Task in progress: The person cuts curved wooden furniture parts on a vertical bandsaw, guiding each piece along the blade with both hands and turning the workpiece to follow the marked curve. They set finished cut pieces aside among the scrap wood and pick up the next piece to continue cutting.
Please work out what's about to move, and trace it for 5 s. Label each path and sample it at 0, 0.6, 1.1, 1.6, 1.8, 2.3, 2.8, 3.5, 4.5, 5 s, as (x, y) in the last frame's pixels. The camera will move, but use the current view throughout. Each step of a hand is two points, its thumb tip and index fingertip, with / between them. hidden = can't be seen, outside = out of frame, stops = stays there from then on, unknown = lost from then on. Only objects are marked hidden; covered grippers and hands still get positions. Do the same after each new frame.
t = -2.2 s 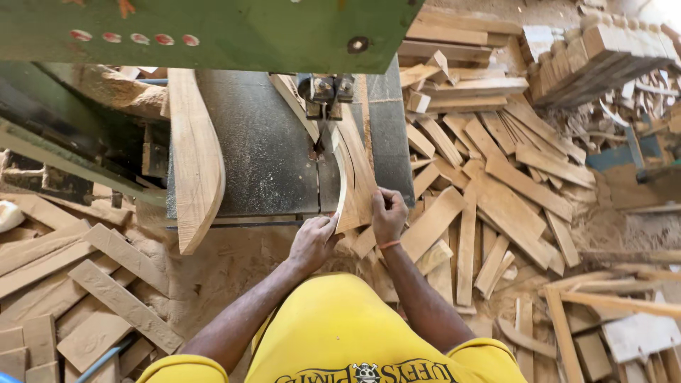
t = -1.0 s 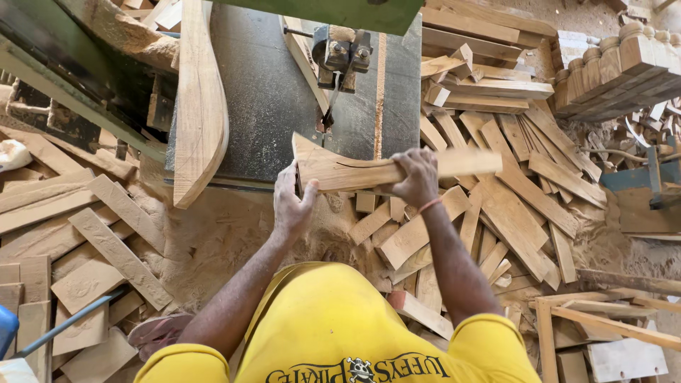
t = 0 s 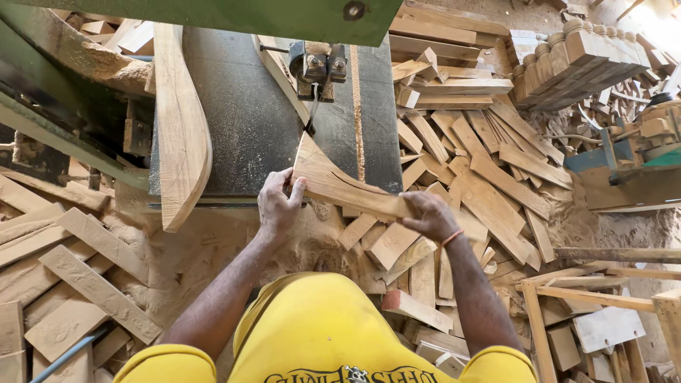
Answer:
long curved wooden workpiece: (372, 200) (375, 134) (377, 126) (378, 118) (378, 117) (367, 121) (368, 117) (369, 112) (365, 106) (365, 98)
left hand: (302, 178)/(292, 169) (319, 172)/(305, 175) (301, 134)/(294, 138) (299, 129)/(291, 132) (298, 130)/(289, 134) (291, 136)/(283, 139) (289, 131)/(282, 135) (290, 126)/(284, 130) (281, 119)/(278, 121) (282, 107)/(281, 109)
right hand: (400, 220)/(402, 199) (362, 129)/(398, 135) (356, 117)/(404, 124) (352, 110)/(402, 113) (351, 111)/(400, 113) (346, 117)/(396, 119) (346, 112)/(395, 115) (346, 108)/(397, 112) (342, 99)/(393, 102) (343, 94)/(392, 97)

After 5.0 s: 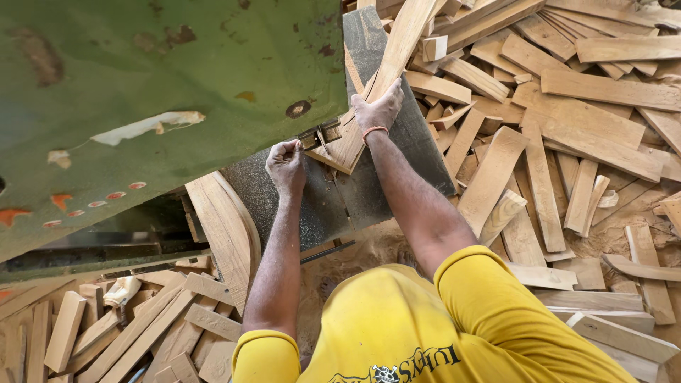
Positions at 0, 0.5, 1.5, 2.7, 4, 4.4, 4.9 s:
long curved wooden workpiece: (378, 87) (378, 71) (424, 137) (423, 229) (420, 211) stops
left hand: (300, 136)/(300, 138) (294, 123)/(291, 124) (383, 215)/(355, 205) (321, 175)/(314, 170) (313, 168)/(303, 159) stops
right hand: (353, 93)/(408, 70) (348, 78)/(406, 58) (455, 108)/(484, 89) (527, 281)/(519, 261) (525, 241)/(514, 237) stops

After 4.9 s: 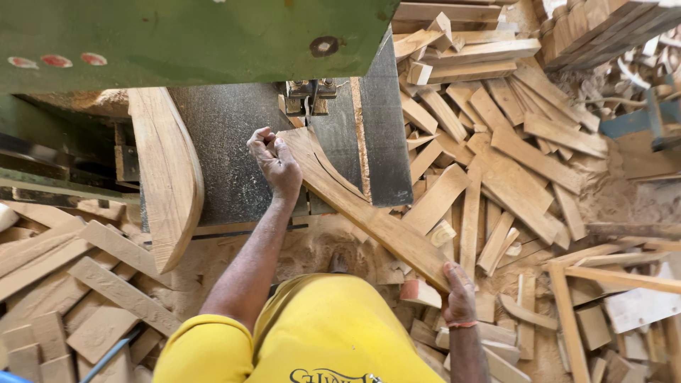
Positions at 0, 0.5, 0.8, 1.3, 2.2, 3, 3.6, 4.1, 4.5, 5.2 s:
long curved wooden workpiece: (367, 215) (373, 212) (371, 211) (366, 211) (361, 208) (356, 211) (353, 217) (352, 216) (350, 215) (346, 207)
left hand: (276, 142)/(270, 131) (280, 136)/(276, 124) (280, 132)/(275, 120) (278, 128)/(275, 114) (274, 136)/(271, 123) (272, 128)/(269, 114) (272, 127)/(269, 111) (275, 116)/(272, 100) (278, 111)/(276, 92) (279, 101)/(272, 77)
right hand: (448, 268)/(443, 263) (452, 267)/(444, 262) (448, 268)/(440, 261) (444, 266)/(437, 260) (444, 257)/(435, 253) (433, 271)/(423, 264) (414, 288)/(406, 273) (419, 287)/(402, 284) (413, 288)/(398, 288) (404, 281)/(390, 280)

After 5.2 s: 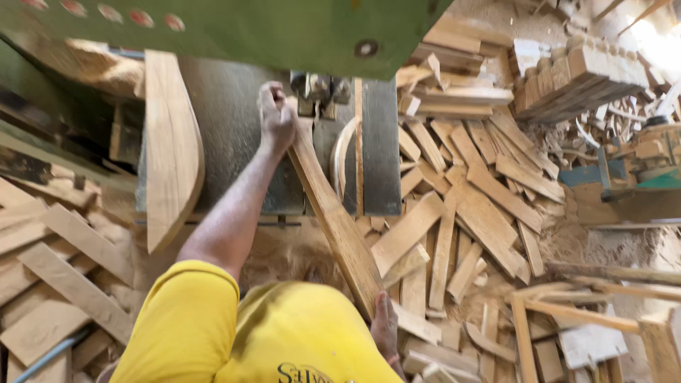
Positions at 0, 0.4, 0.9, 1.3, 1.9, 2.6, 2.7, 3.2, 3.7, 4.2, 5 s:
long curved wooden workpiece: (333, 215) (336, 214) (339, 213) (337, 213) (351, 247) (361, 229) (360, 228) (359, 231) (359, 229) (356, 224) (352, 223)
left hand: (282, 107)/(279, 85) (276, 116)/(271, 100) (271, 121)/(269, 106) (270, 118)/(268, 103) (286, 169)/(276, 169) (294, 152)/(284, 145) (293, 153)/(283, 145) (292, 157)/(282, 148) (291, 155)/(281, 148) (289, 150)/(280, 143) (293, 144)/(285, 137)
right hand: (381, 293)/(367, 292) (402, 290)/(390, 282) (406, 282)/(395, 276) (402, 282)/(391, 277) (426, 311)/(415, 302) (436, 293)/(424, 286) (435, 292)/(423, 286) (432, 293)/(420, 288) (432, 289)/(420, 284) (429, 287)/(417, 282) (422, 293)/(411, 287)

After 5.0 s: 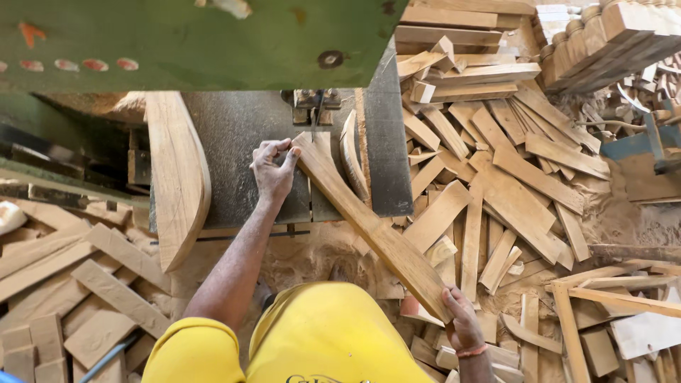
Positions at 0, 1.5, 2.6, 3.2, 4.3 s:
long curved wooden workpiece: (367, 223) (360, 214) (349, 210) stops
left hand: (300, 150)/(292, 144) (300, 129)/(292, 126) (302, 119)/(295, 114) (301, 112)/(296, 107) (289, 172)/(296, 188)
right hand: (447, 291)/(435, 285) (427, 283)/(415, 274) (401, 285)/(396, 269) (391, 281)/(388, 268) (380, 277)/(380, 264)

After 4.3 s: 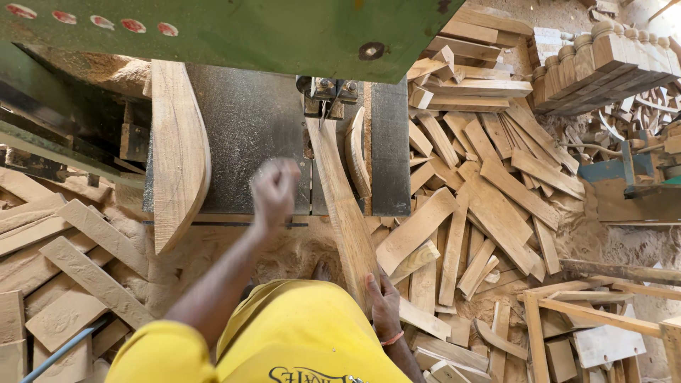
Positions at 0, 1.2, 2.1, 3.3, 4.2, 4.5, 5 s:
long curved wooden workpiece: (342, 204) (336, 208) (333, 203) (330, 201) stops
left hand: (289, 164)/(295, 181) (338, 229)/(321, 198) (333, 224)/(318, 193) (327, 219)/(313, 193) (326, 215)/(313, 192) stops
right hand: (370, 276)/(370, 263) (353, 270)/(355, 250) (345, 266)/(348, 248) (336, 262)/(340, 244) (334, 260)/(340, 239) (333, 259)/(340, 238) (332, 256)/(338, 234)

